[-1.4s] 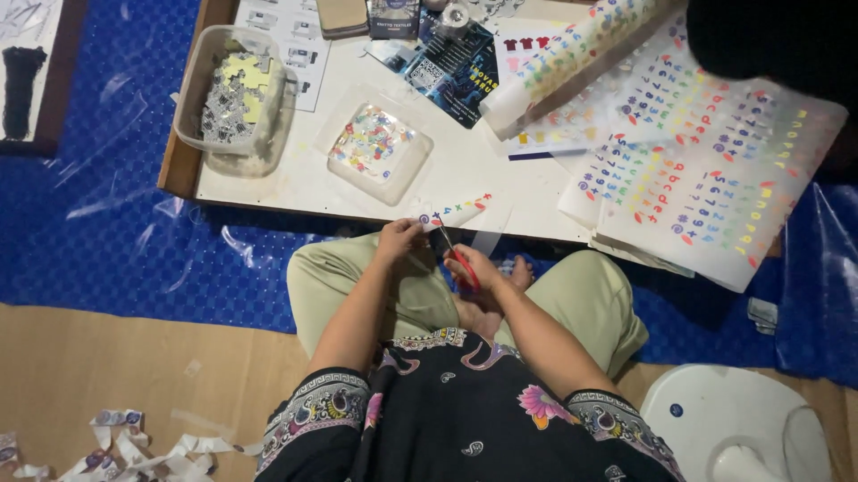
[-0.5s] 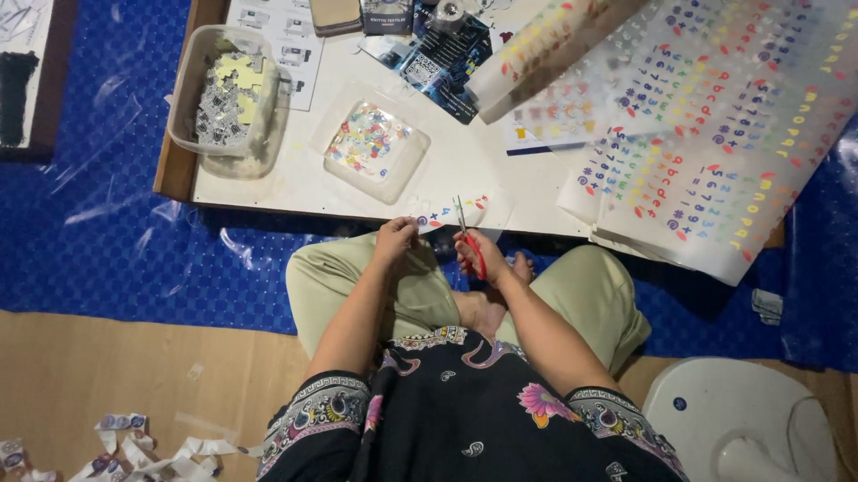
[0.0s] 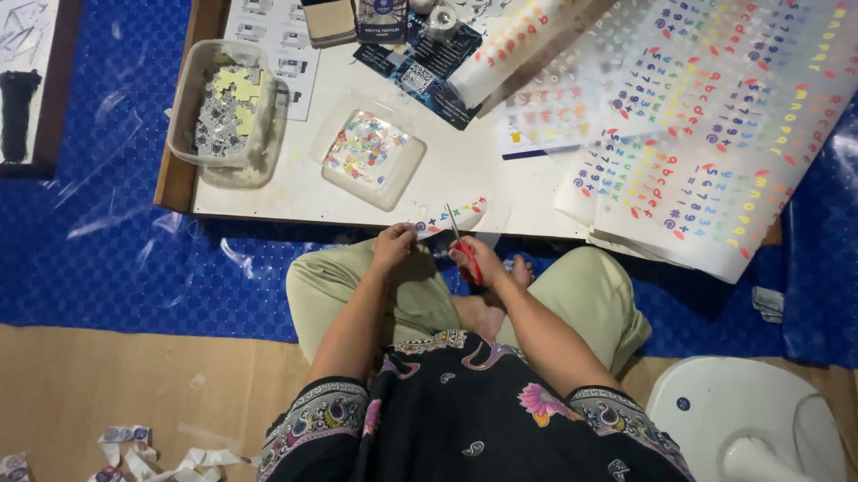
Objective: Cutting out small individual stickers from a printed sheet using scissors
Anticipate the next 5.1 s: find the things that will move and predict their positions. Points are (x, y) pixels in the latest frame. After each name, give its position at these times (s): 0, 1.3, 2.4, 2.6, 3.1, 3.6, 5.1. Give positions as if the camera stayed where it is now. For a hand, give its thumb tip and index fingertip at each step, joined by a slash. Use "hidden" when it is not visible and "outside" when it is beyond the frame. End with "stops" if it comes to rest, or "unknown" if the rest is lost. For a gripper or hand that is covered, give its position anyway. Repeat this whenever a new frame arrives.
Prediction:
red-handled scissors: (461, 244) (481, 232) (469, 238) (458, 242) (457, 241) (443, 262) (445, 258)
clear sticker piece with blue number 4: (442, 217) (443, 236) (438, 253) (436, 248) (434, 241) (422, 237) (432, 238)
clear sticker piece with purple @ and plus: (425, 226) (429, 236) (430, 248) (428, 241) (425, 231) (406, 224) (418, 225)
left hand: (413, 236)/(418, 233) (420, 243)/(424, 241) (421, 249)/(427, 243) (426, 240)/(426, 227) (432, 242)/(429, 246) (416, 233)/(411, 236) (426, 237)/(421, 236)
right hand: (447, 252)/(451, 249) (462, 242)/(475, 219) (451, 252)/(455, 230) (445, 259)/(448, 237) (442, 256)/(448, 234) (428, 275)/(435, 263) (430, 266)/(434, 262)

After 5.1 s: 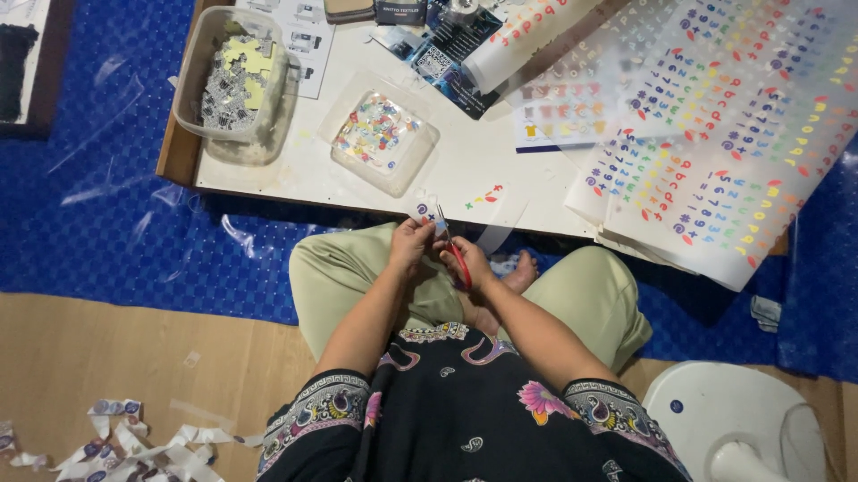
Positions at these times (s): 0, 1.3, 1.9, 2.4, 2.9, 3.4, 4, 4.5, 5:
clear sticker piece with blue number 4: (437, 225) (421, 217) (426, 222) stops
clear sticker piece with purple @ and plus: (424, 212) (414, 197) (424, 203) (424, 206) (425, 206) (424, 206) (437, 210) stops

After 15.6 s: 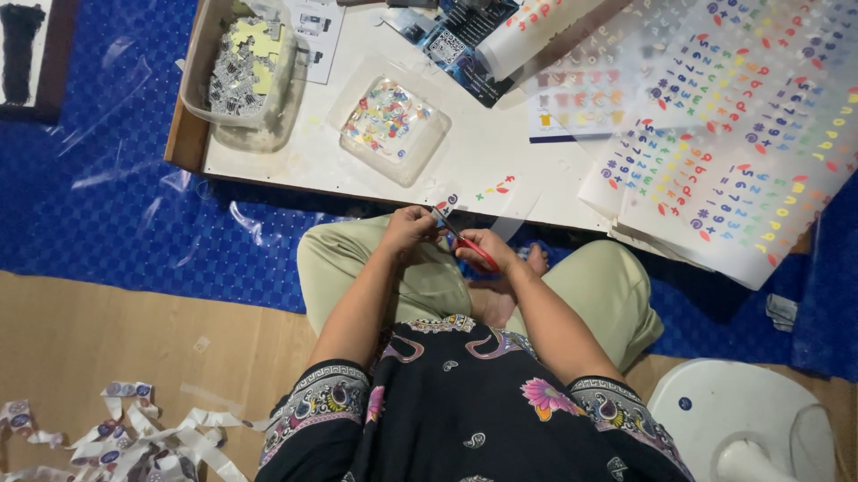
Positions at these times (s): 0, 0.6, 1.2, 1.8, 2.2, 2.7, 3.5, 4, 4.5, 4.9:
red-handled scissors: (461, 240) (462, 239) (463, 239) (461, 237) (466, 229) (471, 223) (471, 224) (463, 225) stops
clear sticker piece with purple @ and plus: (448, 202) (448, 204) (448, 212) (451, 209) (482, 177) stops
left hand: (437, 220)/(435, 223) (437, 221)/(434, 223) (438, 225)/(437, 228) (437, 221)/(439, 224) (438, 219)/(437, 220) (444, 230)/(444, 229) (448, 232)/(448, 233) (446, 234)/(448, 228) (446, 232)/(449, 228) (446, 238)/(453, 220)
right hand: (454, 255)/(457, 252) (454, 257)/(458, 252) (455, 257)/(458, 249) (450, 253)/(455, 243) (451, 237)/(459, 230) (456, 235)/(462, 215) (457, 235)/(459, 213) (459, 240)/(461, 219) stops

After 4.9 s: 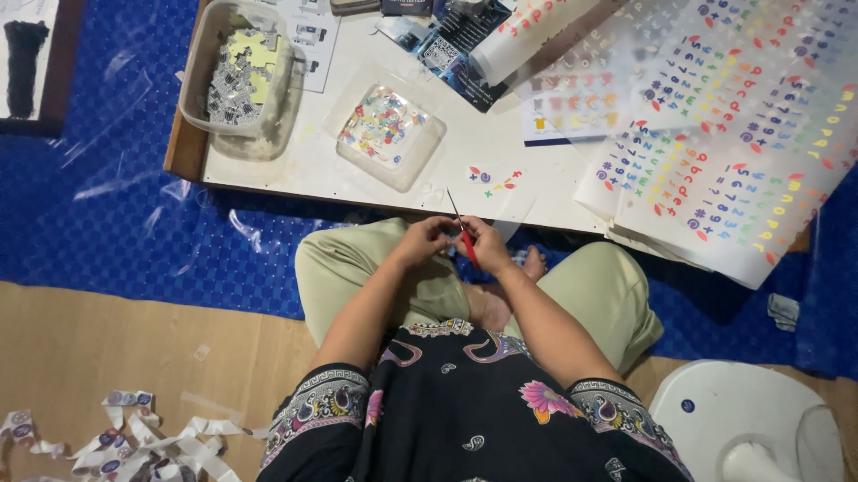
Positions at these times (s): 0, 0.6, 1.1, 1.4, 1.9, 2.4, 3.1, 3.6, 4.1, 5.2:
red-handled scissors: (463, 230) (463, 232) (489, 216) (482, 218) (458, 240) stops
clear sticker piece with blue number 4: (452, 230) (452, 232) (457, 224) (453, 229) (435, 217) (437, 218) (440, 219) (446, 222) stops
left hand: (445, 241)/(452, 223) (446, 245)/(452, 216) (446, 232)/(446, 230) (444, 230)/(445, 231) (428, 216)/(430, 220) (432, 218)/(432, 220) (433, 218)/(434, 221) (440, 222)/(439, 227) stops
right hand: (456, 244)/(454, 225) (453, 249)/(454, 226) (467, 226)/(479, 209) (460, 230)/(471, 213) (448, 258)/(450, 245) stops

